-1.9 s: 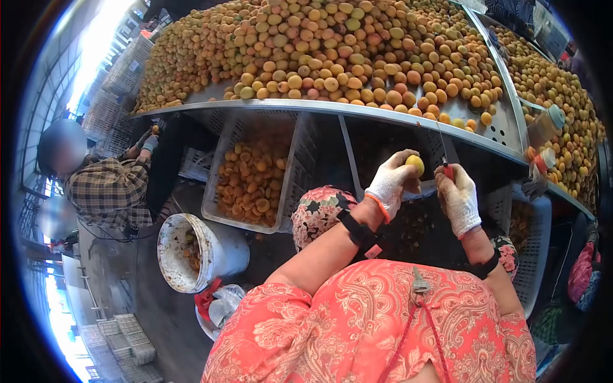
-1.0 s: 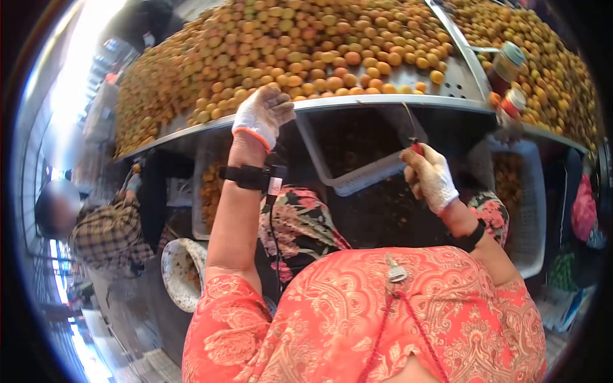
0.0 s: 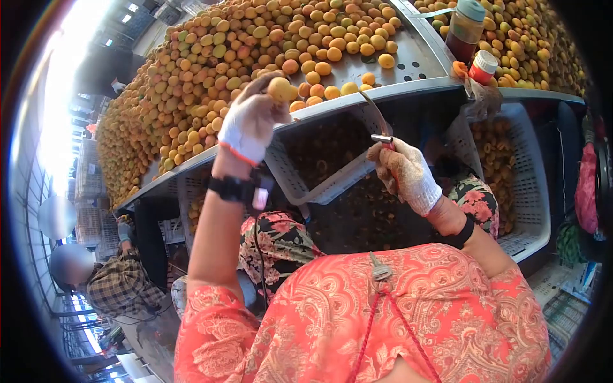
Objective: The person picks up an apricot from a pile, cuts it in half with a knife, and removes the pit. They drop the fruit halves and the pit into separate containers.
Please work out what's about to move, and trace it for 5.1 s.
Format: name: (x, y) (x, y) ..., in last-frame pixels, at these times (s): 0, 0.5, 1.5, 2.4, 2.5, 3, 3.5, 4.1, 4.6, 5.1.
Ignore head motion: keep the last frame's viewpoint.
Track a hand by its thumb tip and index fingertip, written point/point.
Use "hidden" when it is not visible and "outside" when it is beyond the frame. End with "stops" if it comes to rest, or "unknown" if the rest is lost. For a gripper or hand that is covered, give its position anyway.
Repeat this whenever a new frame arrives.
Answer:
red-handled curved knife: (385, 139) (360, 188) (350, 193) (356, 157) (348, 161) (345, 185) (343, 191) (392, 162) (387, 146) (329, 152)
yellow-orange apricot: (281, 90) (318, 167) (302, 176) (317, 171) (315, 175) (323, 169) (315, 163) (371, 186) hidden hidden
left hand: (269, 97)/(280, 75) (323, 192)/(311, 132) (301, 188)/(306, 152) (312, 172)/(325, 160) (299, 181)/(306, 167) (314, 171)/(324, 153) (298, 159)/(312, 157) (366, 220)/(360, 175) (369, 160)/(388, 166) (330, 158)/(343, 189)
right hand: (382, 152)/(376, 159) (357, 208)/(366, 209) (337, 214)/(346, 212) (356, 189)/(351, 189) (352, 190)/(337, 185) (341, 204)/(345, 191) (347, 206)/(351, 190) (369, 172)/(367, 181) (370, 154)/(378, 159) (332, 163)/(339, 162)

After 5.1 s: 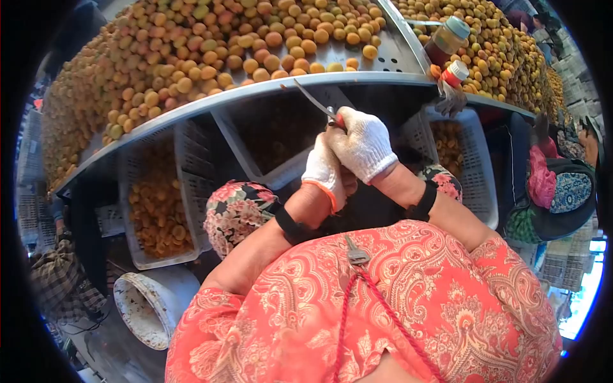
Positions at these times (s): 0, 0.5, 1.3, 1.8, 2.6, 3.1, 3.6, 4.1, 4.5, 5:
red-handled curved knife: (330, 115) (327, 104) (307, 151) (358, 84) (402, 100) (407, 107) (406, 111) (400, 112) (408, 103) (408, 94)
yellow-orange apricot: hidden hidden hidden (328, 126) (322, 128) (322, 122) (321, 131) (326, 137) (328, 136) (343, 143)
left hand: (326, 124)/(339, 154) (312, 116)/(332, 112) (327, 144)/(343, 172) (306, 108)/(337, 119) (323, 125)/(328, 106) (319, 114)/(329, 107) (318, 119)/(331, 113) (329, 127)/(337, 116) (327, 126)/(340, 117) (345, 140)/(353, 128)
right hand: (332, 127)/(339, 127) (321, 120)/(329, 118) (316, 155)/(320, 148) (342, 94)/(340, 104) (369, 84)/(354, 100) (380, 85)/(359, 103) (377, 89)/(355, 103) (367, 96)/(354, 118) (378, 88)/(366, 111) (393, 71)/(393, 99)

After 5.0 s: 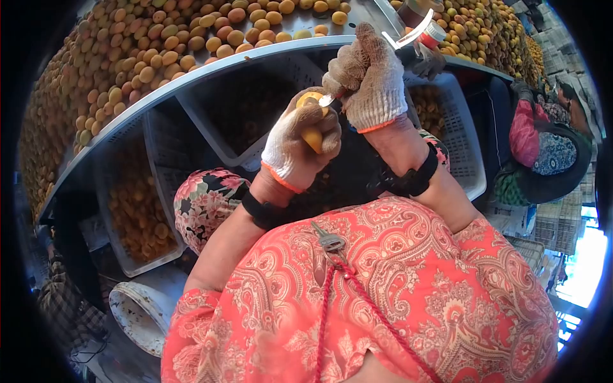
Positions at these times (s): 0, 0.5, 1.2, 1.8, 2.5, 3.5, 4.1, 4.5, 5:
red-handled curved knife: (383, 50) (375, 56) (346, 110) (323, 103) (332, 65) (363, 75) (366, 101) (365, 110) (354, 108)
yellow-orange apricot: (312, 111) (320, 108) (306, 159) (271, 195) hidden hidden hidden hidden hidden
yellow-orange apricot: hidden hidden hidden hidden hidden (242, 14) (339, 59) (339, 65) (346, 62)
left hand: (315, 107)/(323, 94) (337, 118)/(331, 95) (332, 122)/(337, 105) (296, 165)/(307, 133) (103, 203)/(91, 197) (242, 18)/(250, 3) (348, 80)/(332, 32) (353, 81)/(333, 44) (347, 57)/(337, 35)
right hand: (364, 26)/(366, 57) (352, 35)/(365, 64) (332, 124)/(317, 113) (283, 129)/(268, 114) (321, 85)/(323, 78) (361, 85)/(356, 92) (369, 119)/(359, 128) (364, 133)/(361, 134) (352, 122)/(353, 123)

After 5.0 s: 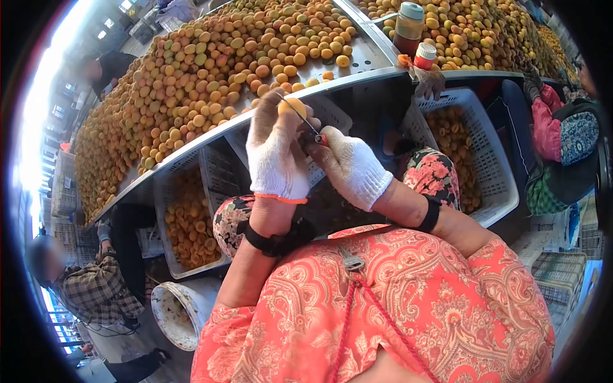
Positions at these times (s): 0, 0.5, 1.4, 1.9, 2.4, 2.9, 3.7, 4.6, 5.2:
red-handled curved knife: (318, 137) (321, 132) (338, 102) (329, 108) (335, 95) (335, 103) (362, 87) (399, 123) (343, 117)
yellow-orange apricot: (292, 110) (302, 109) (322, 126) (321, 132) (320, 138) (327, 133) (320, 138) (307, 141) hidden
left hand: (286, 108)/(288, 93) (292, 111)/(307, 104) (329, 133)/(328, 117) (310, 120)/(324, 113) (300, 120)/(319, 129) (339, 140)/(332, 136) (312, 132)/(327, 113) (323, 156)/(323, 127) (254, 145)/(258, 144)
right hand: (314, 146)/(323, 147) (315, 143)/(323, 139) (329, 116)/(326, 118) (313, 119)/(317, 125) (325, 100)/(318, 113) (328, 113)/(329, 121) (344, 92)/(345, 101) (335, 116)/(327, 126) (317, 121)/(319, 131)

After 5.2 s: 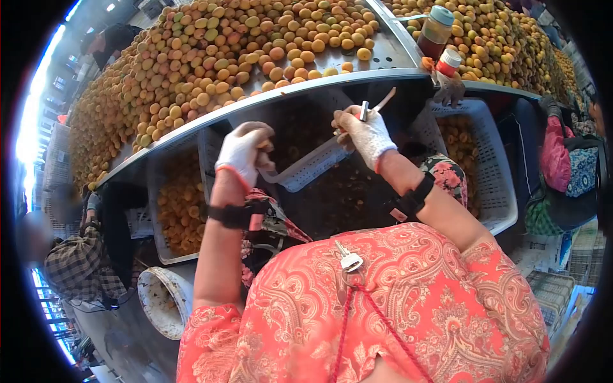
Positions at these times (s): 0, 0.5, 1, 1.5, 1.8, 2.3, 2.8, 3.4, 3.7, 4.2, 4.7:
red-handled curved knife: (365, 113) (358, 117) (359, 114) (354, 106) (340, 124) (335, 128) (335, 137) (334, 137) (332, 139) (331, 137) (330, 132)
orange apricot: hidden hidden hidden (279, 90) (284, 116) (299, 109) (303, 111) (299, 105) (303, 108) (308, 102) (314, 97)
left hand: (266, 131)/(269, 130) (190, 99)/(186, 90) (284, 67)/(280, 69) (286, 92)/(279, 80) (282, 126)/(286, 97) (297, 119)/(293, 90) (303, 123)/(298, 89) (302, 115)/(293, 86) (305, 113)/(299, 91) (314, 106)/(300, 85) (312, 104)/(305, 80)
right hand: (336, 113)/(337, 124) (340, 128)/(339, 128) (348, 122)/(348, 129) (347, 117)/(344, 122) (334, 136)/(333, 144) (337, 144)/(340, 146) (337, 154)/(338, 161) (335, 148)/(335, 163) (332, 152)/(333, 163) (327, 148)/(330, 159) (334, 151)/(340, 148)

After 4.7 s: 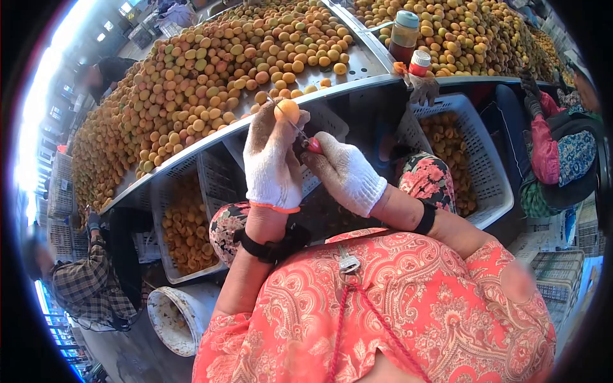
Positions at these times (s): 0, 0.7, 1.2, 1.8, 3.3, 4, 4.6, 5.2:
red-handled curved knife: (305, 140) (312, 143) (312, 148) (315, 140) (317, 151) (352, 106) (317, 121) (325, 107)
orange apricot: (286, 112) (283, 116) (277, 120) (301, 118) (279, 114) (355, 172) (330, 172) (312, 173)
left hand: (284, 118)/(278, 99) (285, 125)/(276, 103) (282, 130)/(264, 101) (291, 116)/(304, 114) (264, 110)/(290, 110) (353, 168)/(339, 122) (308, 132)/(334, 130) (304, 132)/(314, 118)
right hand: (308, 155)/(315, 153) (311, 156)/(316, 162) (310, 161)/(314, 168) (311, 153)/(309, 161) (319, 165)/(316, 165) (336, 124)/(335, 132) (315, 139)/(320, 140) (317, 124)/(317, 123)

